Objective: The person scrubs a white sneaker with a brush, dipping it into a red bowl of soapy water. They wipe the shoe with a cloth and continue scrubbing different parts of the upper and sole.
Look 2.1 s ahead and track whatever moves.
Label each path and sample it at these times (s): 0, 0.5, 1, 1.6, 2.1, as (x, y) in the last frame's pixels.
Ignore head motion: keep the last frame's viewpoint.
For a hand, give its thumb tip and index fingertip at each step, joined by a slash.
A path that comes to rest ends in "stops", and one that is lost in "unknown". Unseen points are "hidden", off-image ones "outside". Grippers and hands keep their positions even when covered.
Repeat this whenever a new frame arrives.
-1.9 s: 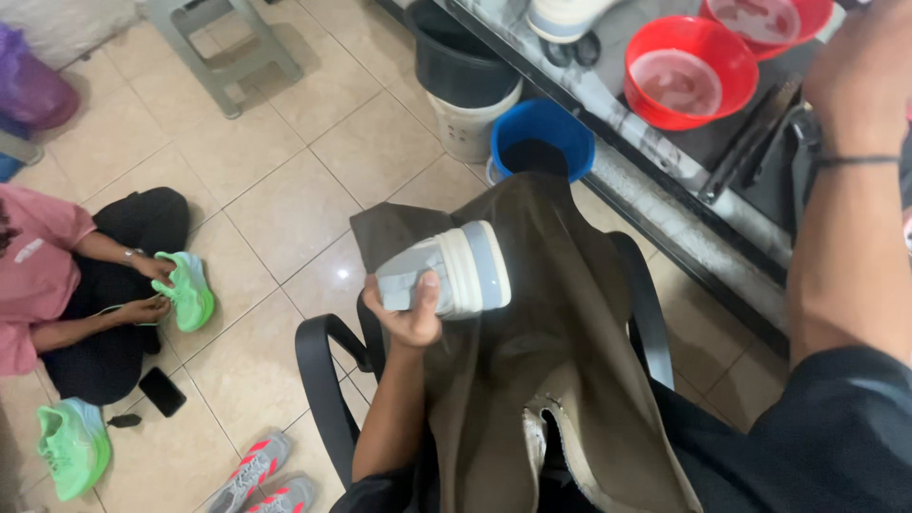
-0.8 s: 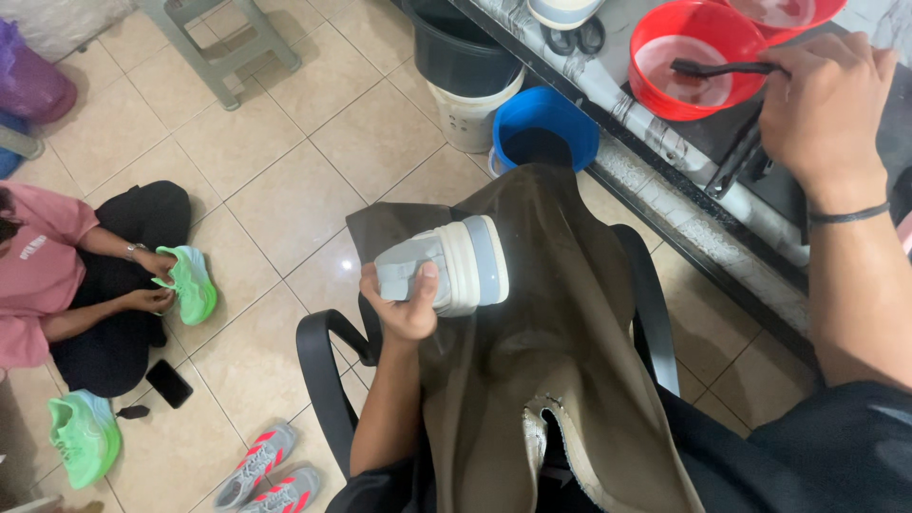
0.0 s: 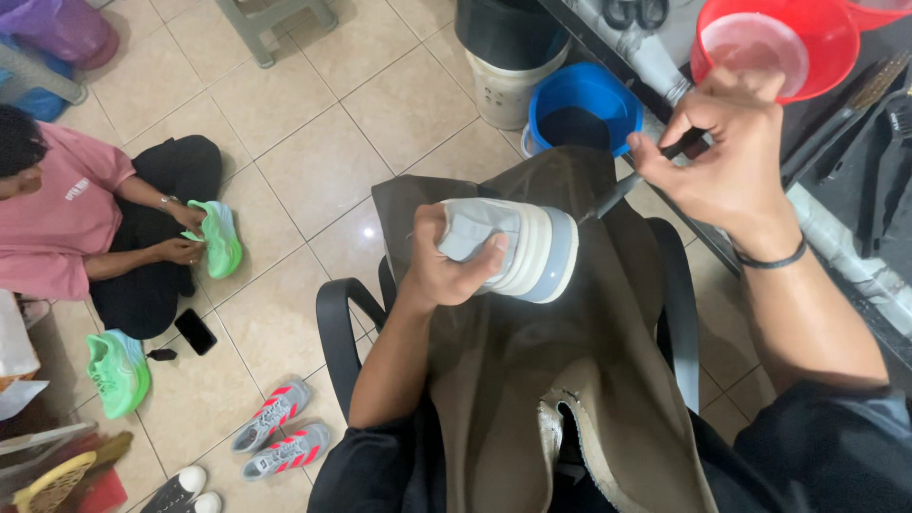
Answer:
small black brush: (638, 177) (598, 203) (606, 187) (591, 211) (595, 186)
left hand: (507, 240)/(487, 254) (525, 244)/(495, 257) (535, 243)/(510, 248) (538, 239)/(513, 252) (538, 240)/(516, 255)
right hand: (636, 125)/(669, 160) (584, 157)/(628, 181) (595, 143)/(636, 162) (572, 173)/(617, 191) (575, 160)/(618, 178)

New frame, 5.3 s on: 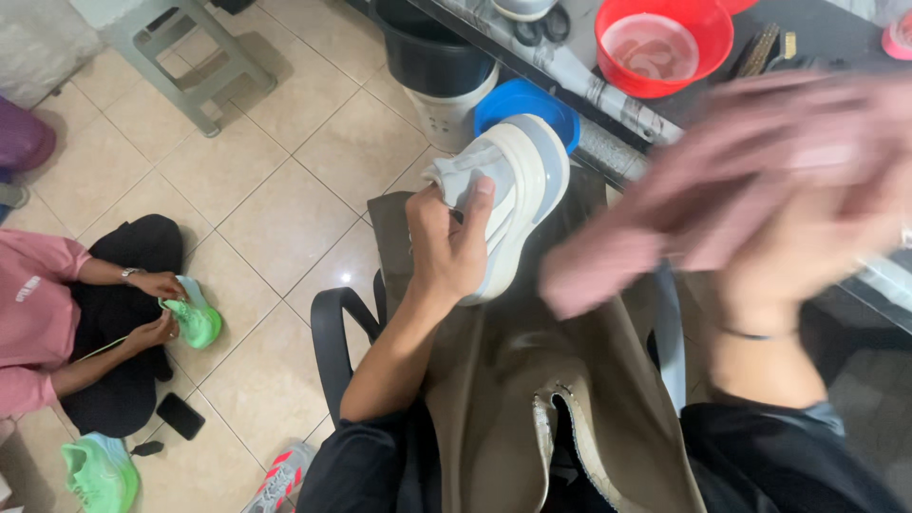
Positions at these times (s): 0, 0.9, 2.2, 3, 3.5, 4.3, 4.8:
white and grey sneaker: (506, 197) (462, 189) (503, 244) (508, 239) (515, 242) (518, 230) (499, 218)
pink cloth: (712, 178) (505, 176) (665, 203) hidden hidden hidden hidden
left hand: (484, 182)/(488, 202) (434, 163)/(460, 169) (493, 237)/(485, 254) (503, 219)/(490, 245) (525, 233)/(522, 231) (492, 205)/(498, 232) (505, 205)/(492, 229)
right hand: (732, 147)/(748, 116) (510, 211)/(504, 178) (691, 188)/(647, 173) unknown

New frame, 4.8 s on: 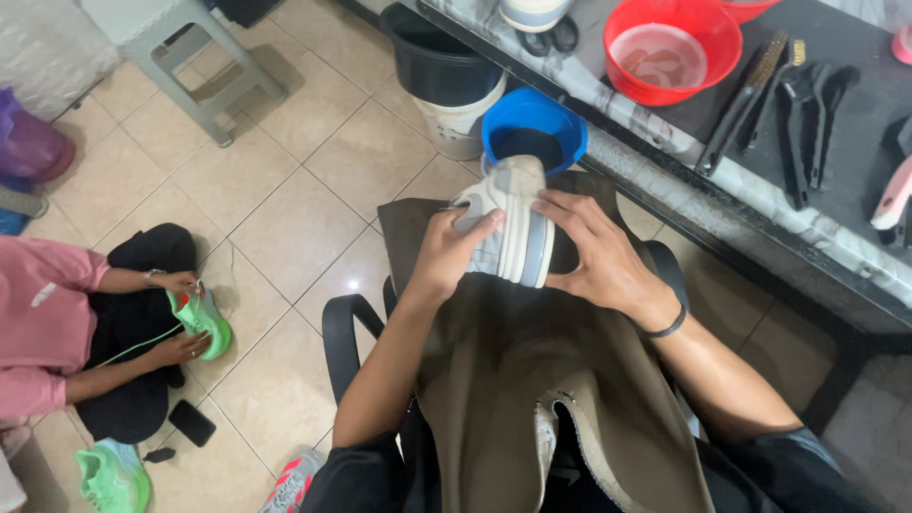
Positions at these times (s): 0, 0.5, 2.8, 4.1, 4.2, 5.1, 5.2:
white and grey sneaker: (510, 224) (475, 222) (475, 229) (496, 239) (497, 243) (501, 247) (500, 256)
small black brush: (822, 125) hidden (663, 60) (541, 219) (547, 202) (528, 229) (545, 210)
left hand: (517, 210)/(503, 234) (460, 213)/(466, 214) (471, 228)/(458, 256) (505, 239)/(473, 273) (503, 241)/(468, 274) (508, 250)/(494, 278) (505, 247)/(468, 274)
right hand: (538, 279)/(533, 203) (782, 163)/(791, 132) (719, 64)/(727, 66) (540, 192)/(580, 208) (548, 167)/(591, 188) (534, 199)/(566, 212) (549, 175)/(591, 197)

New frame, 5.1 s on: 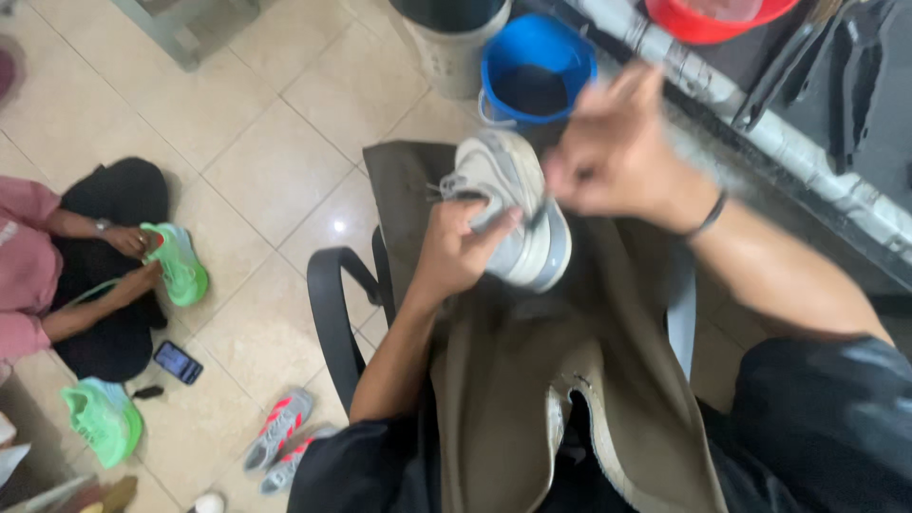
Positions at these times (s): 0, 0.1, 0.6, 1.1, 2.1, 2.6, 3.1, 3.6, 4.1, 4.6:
white and grey sneaker: (510, 208) (510, 218) (499, 213) (504, 204) (507, 198) (495, 182) (495, 176) (508, 181) stops
small black brush: (556, 197) (578, 172) (660, 173) (876, 124) hidden hidden hidden (616, 151) (591, 171) (584, 179)
left hand: (519, 211)/(500, 242) (516, 208)/(472, 237) (504, 204)/(455, 235) (504, 199)/(480, 232) (501, 195)/(471, 243) (490, 199)/(446, 235) (489, 207)/(454, 237) (496, 217)/(465, 245) (492, 220)/(455, 251) (488, 220)/(449, 254)
right hand: (553, 154)/(587, 170) (572, 124)/(618, 153) (679, 127)/(696, 162) outside outside unknown

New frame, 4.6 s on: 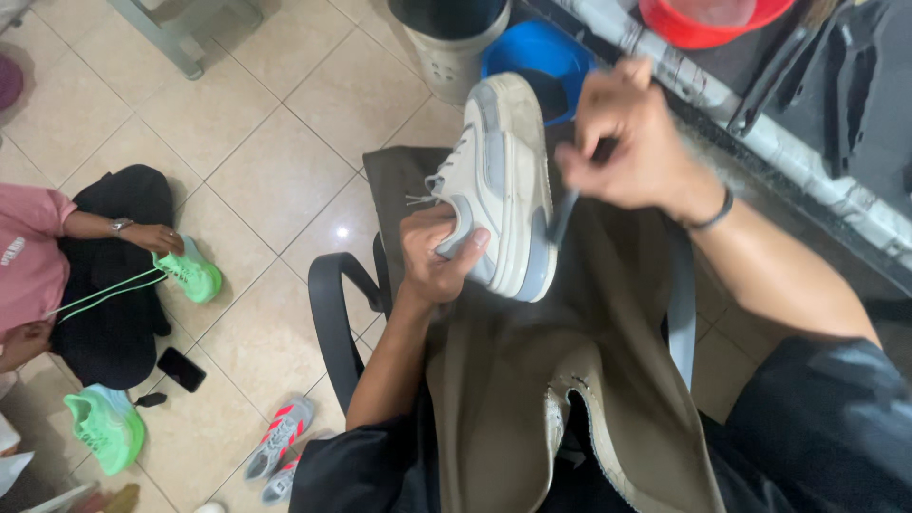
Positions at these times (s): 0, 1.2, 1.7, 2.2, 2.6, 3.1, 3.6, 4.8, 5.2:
white and grey sneaker: (502, 188) (499, 193) (491, 190) (489, 188) (488, 189) (477, 191) (486, 194) stops
small black brush: (577, 185) (577, 177) (566, 227) (575, 206) (571, 201) (646, 114) (754, 7) (598, 174) (569, 190)
left hand: (483, 228)/(445, 261) (476, 226)/(446, 261) (473, 214)/(440, 252) (467, 206)/(440, 248) (462, 215)/(429, 247) (445, 209)/(417, 245) (449, 202)/(424, 240) (455, 200)/(442, 237) (453, 202)/(443, 240)
right hand: (562, 148)/(601, 161) (563, 140)/(600, 152) (540, 194)/(579, 203) (566, 159)/(600, 178) (564, 161)/(596, 184) (684, 61)/(708, 98) (803, 16)/(810, 9) (593, 130)/(624, 159) (557, 149)/(585, 177)

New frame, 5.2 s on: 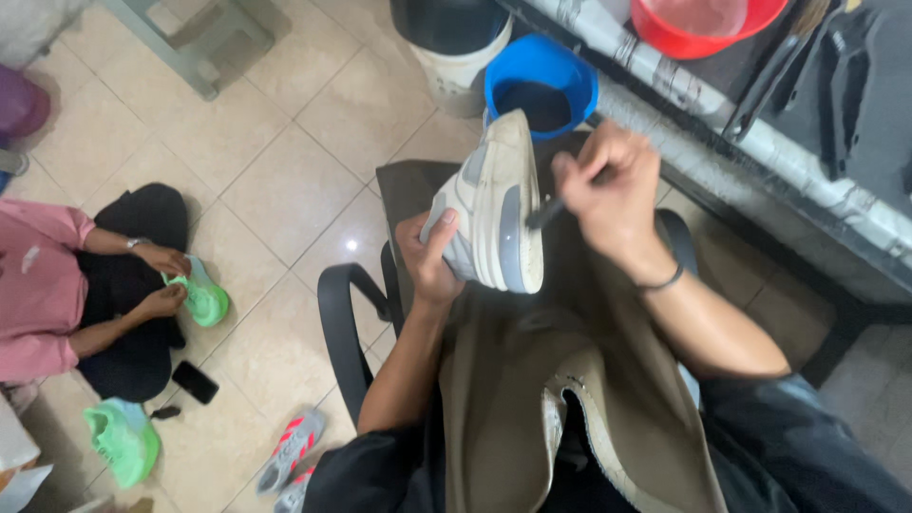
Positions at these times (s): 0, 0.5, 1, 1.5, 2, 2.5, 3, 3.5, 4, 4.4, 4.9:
white and grey sneaker: (493, 204) (497, 209) (503, 210) (510, 221) (511, 223) (508, 223) (508, 223) (517, 231) (515, 236) (513, 227) (505, 216)
small black brush: (567, 200) (574, 196) (549, 250) (547, 231) (555, 205) (539, 253) (540, 243) (559, 197) (545, 243) (561, 199) (539, 282)
left hand: (454, 213)/(445, 250) (462, 217)/(450, 255) (495, 236)/(452, 265) (503, 241)/(460, 270) (512, 242)/(468, 273) (511, 242)/(469, 271) (511, 237)/(468, 269) (515, 245)/(472, 275) (510, 254)/(467, 282) (511, 258)/(472, 284) (504, 248)/(468, 277)
right hand: (554, 160)/(583, 186) (566, 154)/(593, 182) (538, 223)/(587, 239) (536, 187)/(578, 211) (540, 169)/(577, 178) (517, 215)/(557, 222) (520, 205)/(561, 212) (546, 162)/(581, 171) (524, 208)/(562, 214) (551, 164)/(581, 175) (516, 250)/(557, 255)

